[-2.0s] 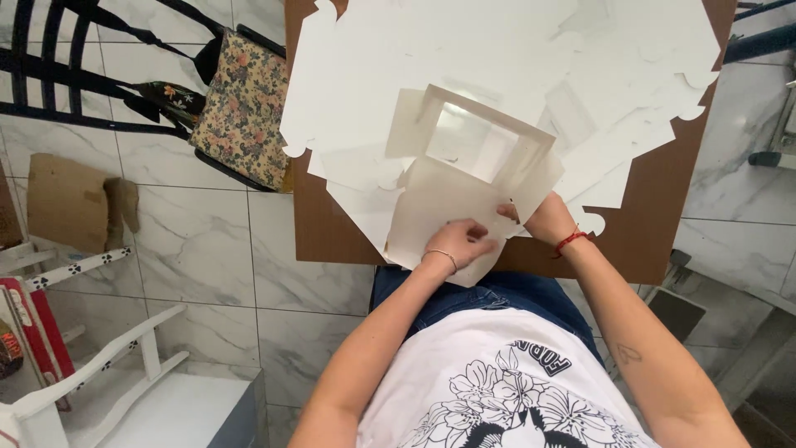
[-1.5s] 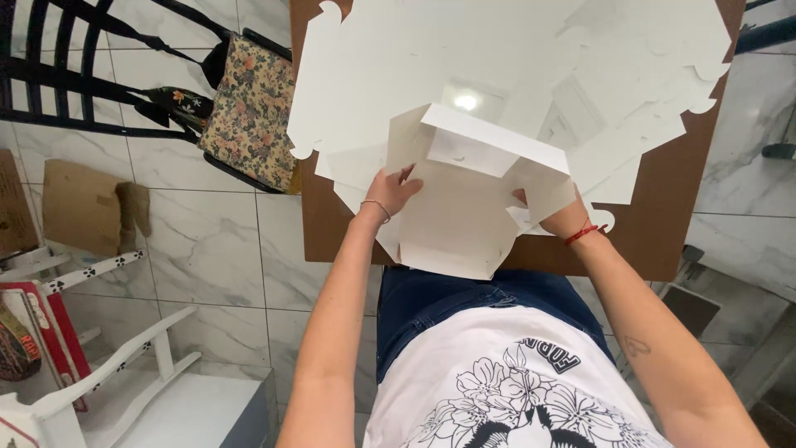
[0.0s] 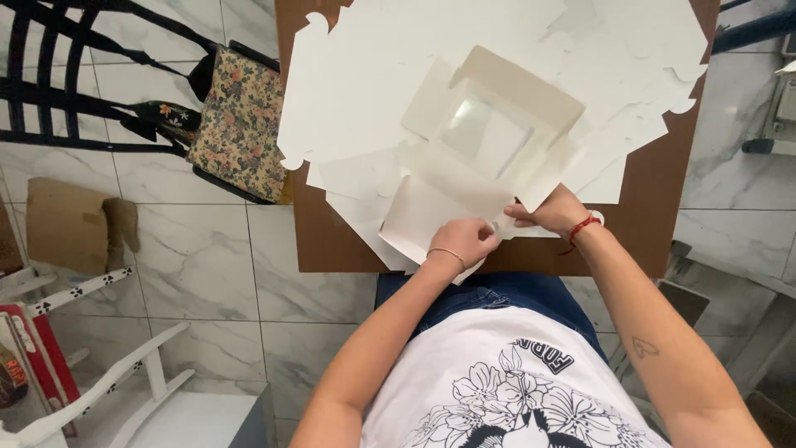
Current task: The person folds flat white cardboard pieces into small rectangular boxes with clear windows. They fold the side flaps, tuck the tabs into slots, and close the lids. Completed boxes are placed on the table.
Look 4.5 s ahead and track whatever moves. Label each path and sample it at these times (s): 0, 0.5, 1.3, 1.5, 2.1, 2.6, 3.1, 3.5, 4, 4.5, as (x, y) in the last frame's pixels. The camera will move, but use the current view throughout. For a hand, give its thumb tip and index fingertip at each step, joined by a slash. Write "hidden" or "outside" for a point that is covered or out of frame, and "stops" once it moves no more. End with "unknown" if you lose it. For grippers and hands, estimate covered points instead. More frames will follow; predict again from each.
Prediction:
white cardboard box with clear window: (476, 162) (451, 203) (453, 213) (453, 202) (445, 240) (445, 234) (441, 235) (470, 214) (458, 225) (462, 220)
left hand: (498, 240)/(490, 236) (473, 223)/(481, 231) (494, 262)/(479, 247) (479, 259)/(472, 240) (463, 254)/(460, 242) (485, 239)/(478, 231) (470, 241)/(460, 236) (422, 257)/(406, 238) (395, 252)/(398, 243) (398, 243)/(402, 245)
right hand: (507, 212)/(519, 187) (494, 229)/(498, 204) (496, 248)/(495, 229) (495, 239)/(497, 229) (480, 247)/(489, 236) (488, 236)/(498, 227) (494, 241)/(502, 238) (518, 277)/(533, 280) (411, 215)/(397, 205) (427, 201)/(433, 207)

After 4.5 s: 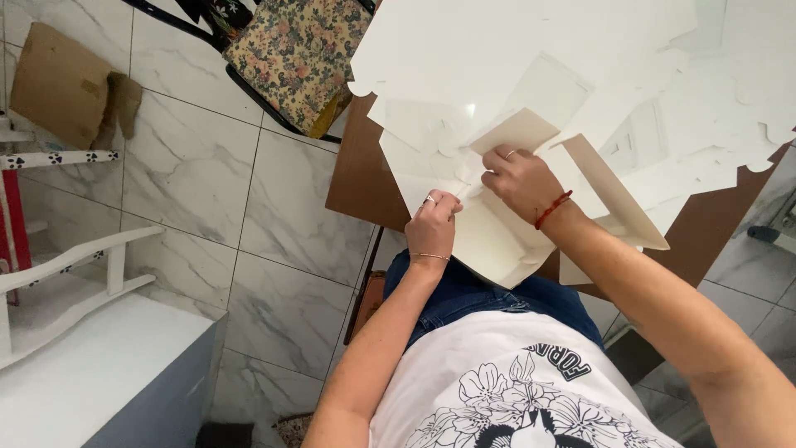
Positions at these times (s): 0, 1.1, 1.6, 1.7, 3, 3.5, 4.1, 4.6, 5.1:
white cardboard box with clear window: (529, 205) (545, 203) (528, 208) (528, 206) (552, 222) (572, 225) (561, 228) (561, 233) (571, 229)
left hand: (452, 208)/(457, 210) (457, 188)/(463, 192) (458, 198)/(461, 200) (459, 196)/(463, 196) (525, 172)/(514, 166) (527, 181)/(529, 183) (536, 182)/(529, 198) (563, 185)/(558, 205) (554, 189)/(560, 198)
right hand: (497, 174)/(501, 183) (513, 176)/(507, 179) (498, 178)/(500, 187) (496, 173)/(496, 184) (569, 161)/(566, 162) (594, 153)/(593, 155) (572, 182)/(580, 184) (580, 183)/(591, 186) (590, 202)/(601, 174)

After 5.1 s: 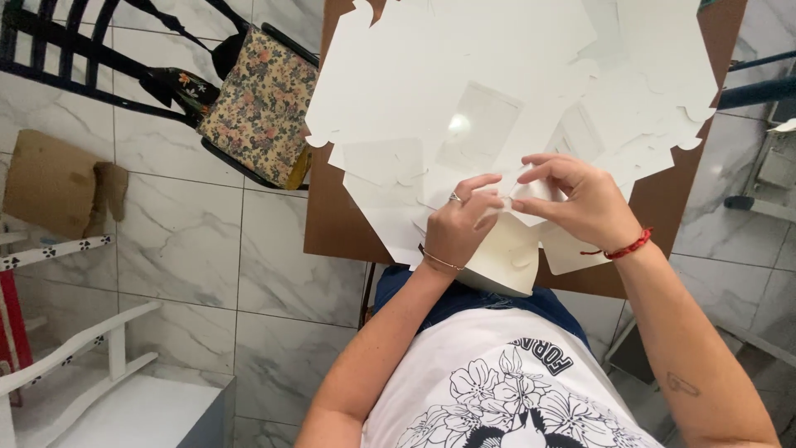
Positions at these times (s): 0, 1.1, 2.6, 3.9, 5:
white cardboard box with clear window: (510, 234) (511, 201) (491, 201) (474, 220) (509, 215)
left hand: (490, 201)/(495, 208) (522, 194)/(499, 205) (540, 221)/(541, 220) (523, 191)/(518, 202) (432, 220)/(465, 156)
right hand: (518, 207)/(522, 181) (576, 203)/(574, 185) (556, 199)/(574, 188) (536, 214)/(544, 226) (569, 225)/(583, 165)

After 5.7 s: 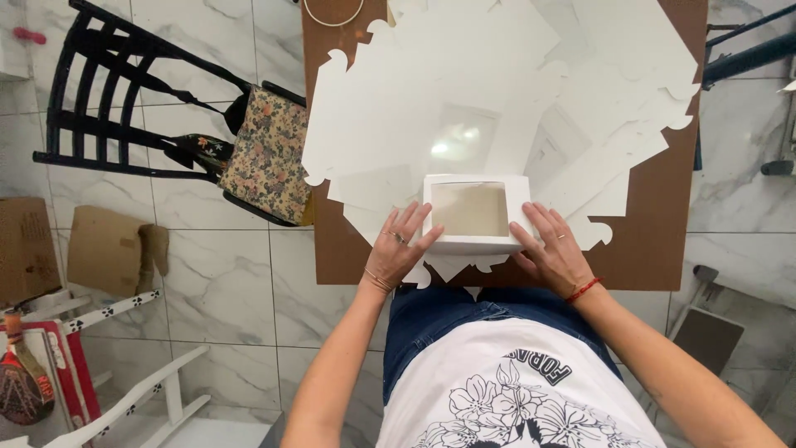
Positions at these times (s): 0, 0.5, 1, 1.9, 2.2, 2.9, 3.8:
white cardboard box with clear window: (476, 213) (469, 207) (470, 203) (473, 205) (469, 207) (541, 138) (545, 117)
left hand: (420, 233)/(445, 226) (409, 232)/(425, 219) (450, 239)/(442, 203) (468, 214)/(439, 172) (412, 218)/(415, 207) (469, 170)/(458, 141) (476, 149)/(470, 124)
right hand: (512, 252)/(507, 226) (509, 245)/(495, 229) (498, 241)/(497, 213) (510, 219)/(520, 179) (519, 229)/(522, 214) (591, 181)/(607, 150) (606, 166)/(623, 128)

